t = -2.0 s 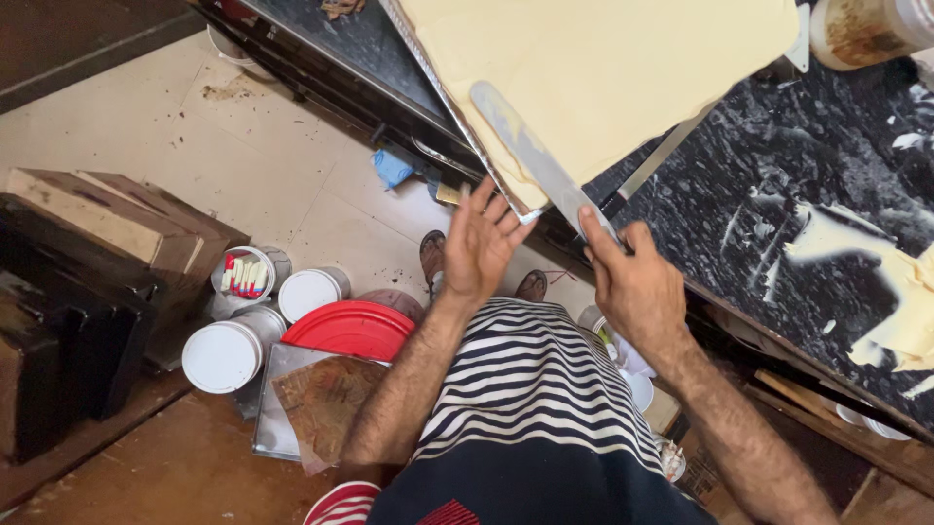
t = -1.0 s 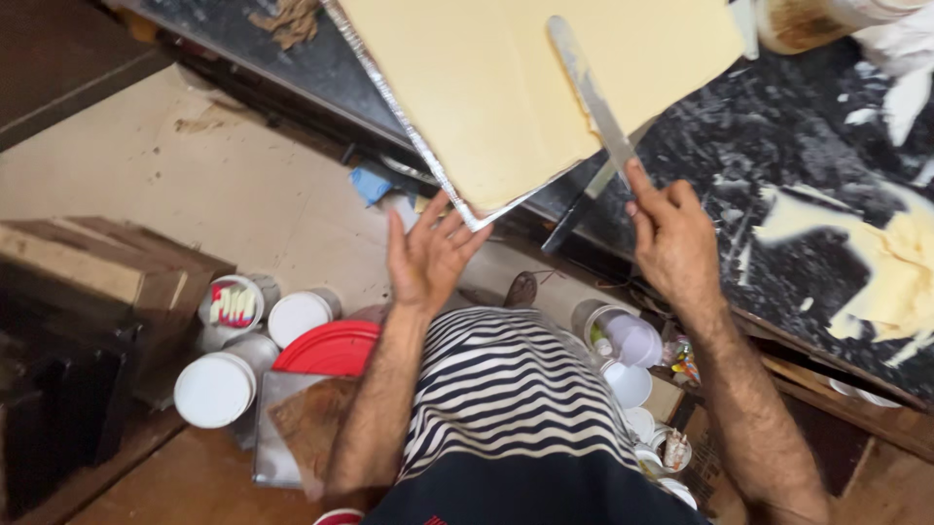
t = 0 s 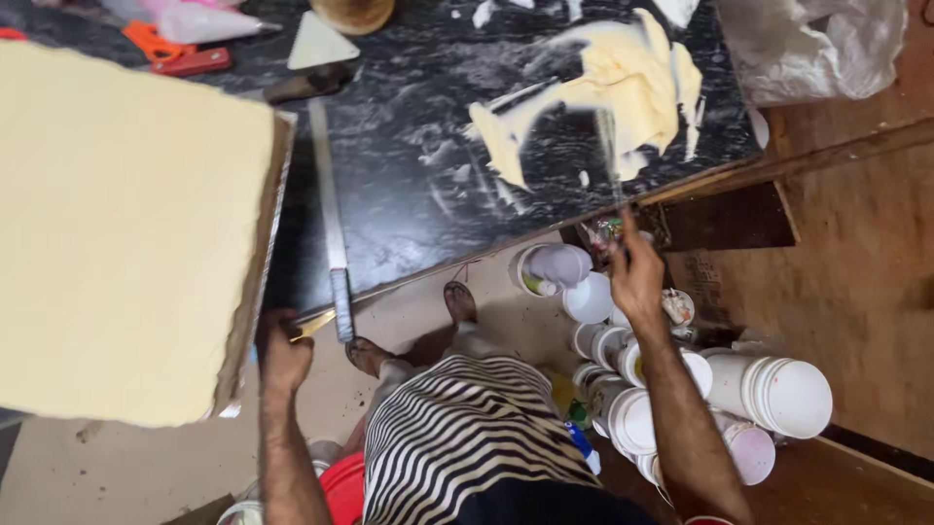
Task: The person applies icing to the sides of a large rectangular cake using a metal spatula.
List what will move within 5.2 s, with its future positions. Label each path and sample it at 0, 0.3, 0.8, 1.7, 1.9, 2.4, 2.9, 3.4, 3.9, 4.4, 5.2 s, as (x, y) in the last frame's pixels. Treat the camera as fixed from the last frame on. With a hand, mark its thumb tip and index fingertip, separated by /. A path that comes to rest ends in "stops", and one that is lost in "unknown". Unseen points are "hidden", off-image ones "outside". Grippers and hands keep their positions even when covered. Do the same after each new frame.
large iced cake on foil board: (124, 233) (124, 233) (124, 233) (124, 233) (124, 233) (124, 233) (124, 233) (129, 212) (177, 204) (264, 177) (193, 278)
metal icing spatula with blue handle: (614, 175) (641, 164) (565, 209) (531, 186) (449, 228) (539, 183) (490, 231) (422, 224) (516, 196) (470, 233) (547, 238)
left hand: (303, 337)/(289, 314) (316, 330)/(284, 312) (327, 314)/(280, 300) (323, 318)/(279, 293) (321, 315)/(277, 289) (331, 310)/(283, 285) (304, 305)/(298, 310) (182, 301)/(212, 280) (204, 306)/(231, 280) (234, 308)/(253, 283) (166, 326)/(193, 297)
right hand: (615, 246)/(628, 207) (633, 184)/(656, 161) (590, 268)/(579, 234) (539, 245)/(552, 220) (467, 277)/(475, 248) (541, 257)/(541, 219) (512, 269)/(508, 271) (460, 288)/(464, 254) (523, 274)/(518, 236) (492, 276)/(489, 282) (579, 276)/(571, 258)

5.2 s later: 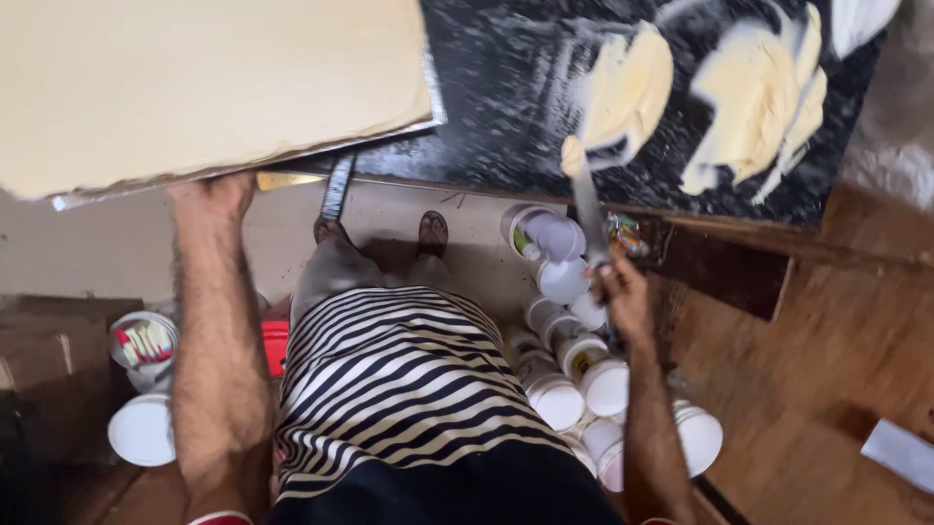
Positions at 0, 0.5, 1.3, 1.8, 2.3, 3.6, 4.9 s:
large iced cake on foil board: (212, 80) outside outside (282, 22) outside outside (284, 20)
metal icing spatula with blue handle: (588, 216) (697, 133) outside outside hidden (671, 113) outside
left hand: (165, 121)/(205, 102) (161, 99)/(242, 64) outside outside (175, 36)/outside (159, 215)/(213, 186) (235, 30)/outside
right hand: (601, 267)/(600, 245) (714, 219)/(702, 153) outside outside (456, 55)/outside (680, 179)/(683, 143) outside

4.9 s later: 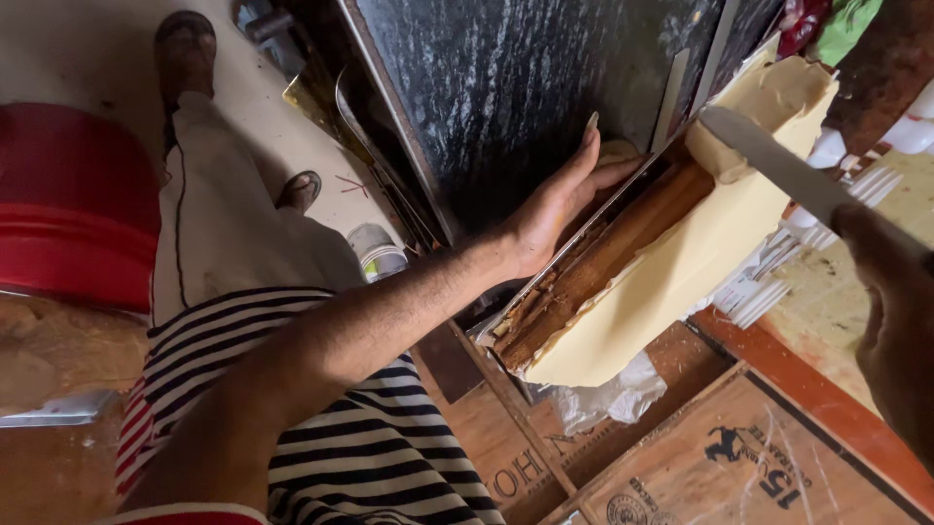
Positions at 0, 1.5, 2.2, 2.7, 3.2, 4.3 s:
large iced cake on foil board: (664, 233) (696, 273) (696, 273) (696, 273) (694, 274) (688, 176)
metal icing spatula with blue handle: (795, 178) (745, 420) (590, 312) (566, 302) (557, 340) (647, 293)
left hand: (583, 144)/(632, 149) (591, 179)/(587, 165) (541, 367)/(542, 314) (488, 308)/(538, 268) (445, 273)/(452, 233) (513, 262)/(533, 240)
right hand: (856, 284)/(842, 241) (664, 452)/(682, 426) (573, 338)/(583, 325) (547, 336)/(569, 321) (556, 356)/(551, 338) (716, 346)/(684, 299)

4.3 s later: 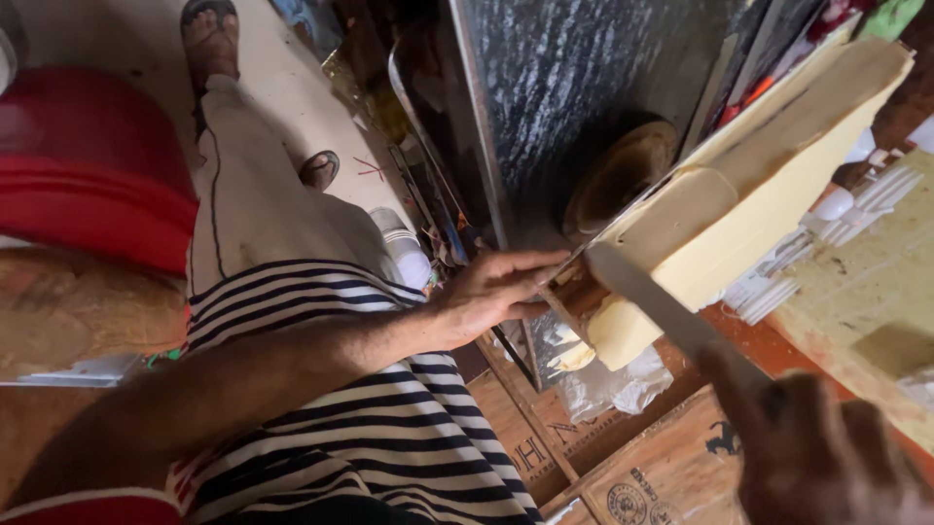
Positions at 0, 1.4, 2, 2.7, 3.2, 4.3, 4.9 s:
large iced cake on foil board: (737, 204) (705, 237) (654, 164) (618, 197) (665, 302) (686, 242) (678, 264)
metal icing spatula with blue handle: (686, 328) (678, 353) (598, 317) (581, 296) (576, 339) (652, 333) (724, 308)
left hand: (545, 283)/(566, 260) (459, 223)/(470, 193) (330, 151)/(337, 99) (341, 149)/(324, 88) (367, 214)/(389, 176) (519, 239)/(577, 259) (533, 250)/(584, 262)
right hand: (759, 392)/(727, 340) (654, 389)/(657, 379) (577, 340)/(589, 329) (560, 334)/(577, 317) (572, 361)/(573, 338) (733, 425)/(691, 368) (759, 419)/(725, 366)

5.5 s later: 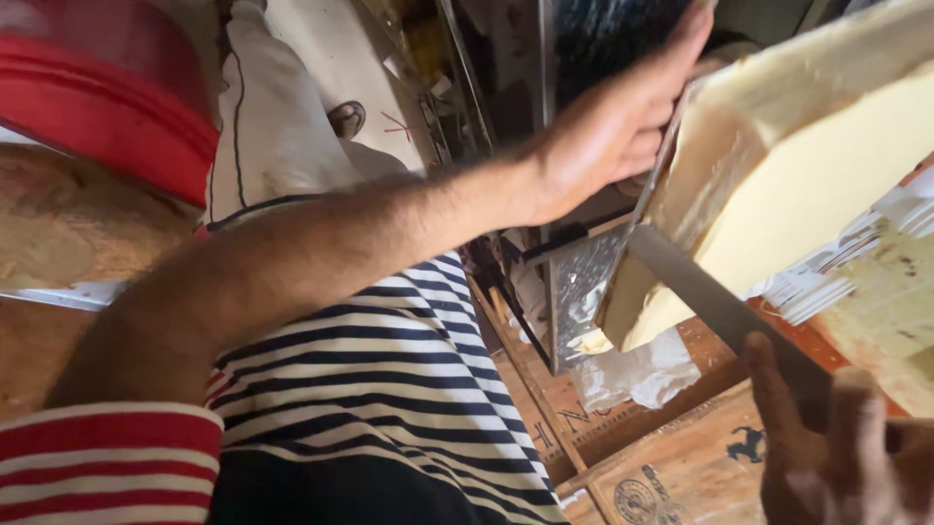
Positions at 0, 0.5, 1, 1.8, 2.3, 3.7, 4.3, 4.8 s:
large iced cake on foil board: (781, 168) (806, 156) (796, 8) outside outside (654, 30) (836, 79) (837, 93)
metal icing spatula with blue handle: (722, 309) (652, 364) (620, 283) (657, 254) (613, 280) (590, 298) outside outside
left hand: (678, 23)/(720, 45) outside (634, 204)/(606, 133) (461, 107)/(503, 108) (470, 81)/(503, 69) (507, 63)/outside (556, 206)/(574, 168) (577, 215)/(598, 192)
right hand: (824, 413)/(796, 355) (698, 416)/(698, 380) (587, 331)/(620, 318) (626, 276)/(644, 270) (608, 295)/(615, 276) (584, 326)/(587, 302) outside outside

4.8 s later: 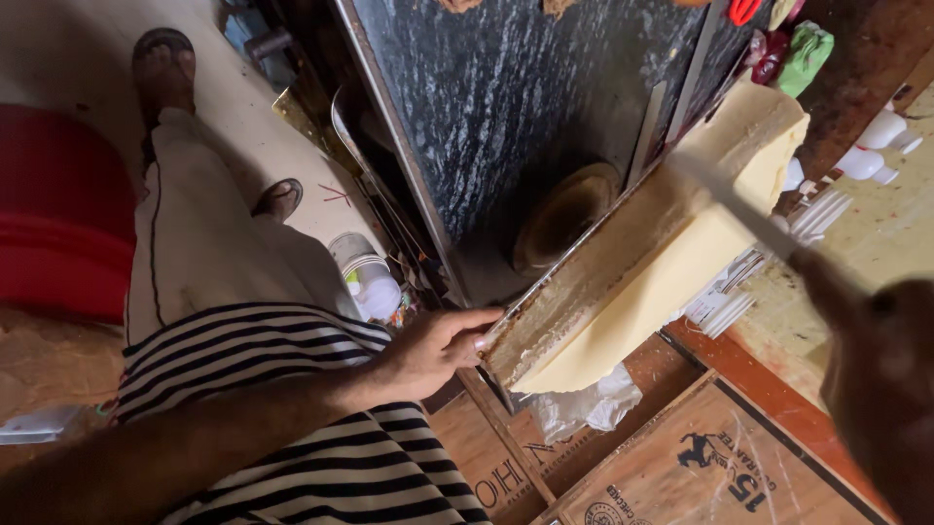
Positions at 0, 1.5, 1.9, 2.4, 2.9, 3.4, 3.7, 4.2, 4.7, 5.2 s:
large iced cake on foil board: (657, 248) (563, 180) (530, 109) (541, 61) (584, 35) (560, 53) (542, 65) (519, 131) (670, 191) (641, 143)
metal icing spatula with blue handle: (766, 230) (596, 357) (559, 383) (542, 335) (519, 335) (517, 280) (489, 322) (515, 336) (679, 391) (664, 180)
left hand: (483, 341)/(499, 315) (365, 281)/(371, 246) (339, 259)/(358, 226) (308, 252)/(326, 213) (331, 217)/(345, 187) (329, 229)/(337, 190) (342, 218)/(341, 167) (382, 230)/(380, 184) (455, 254)/(465, 200) (451, 208)/(474, 206)
right hand: (816, 340)/(805, 290) (576, 376)/(574, 362) (534, 408)/(549, 399) (520, 358)/(535, 349) (509, 352)/(521, 334) (473, 321)/(497, 307) (479, 347)/(484, 328) (505, 360)/(508, 344) (663, 425)/(672, 385) (725, 256)/(701, 209)

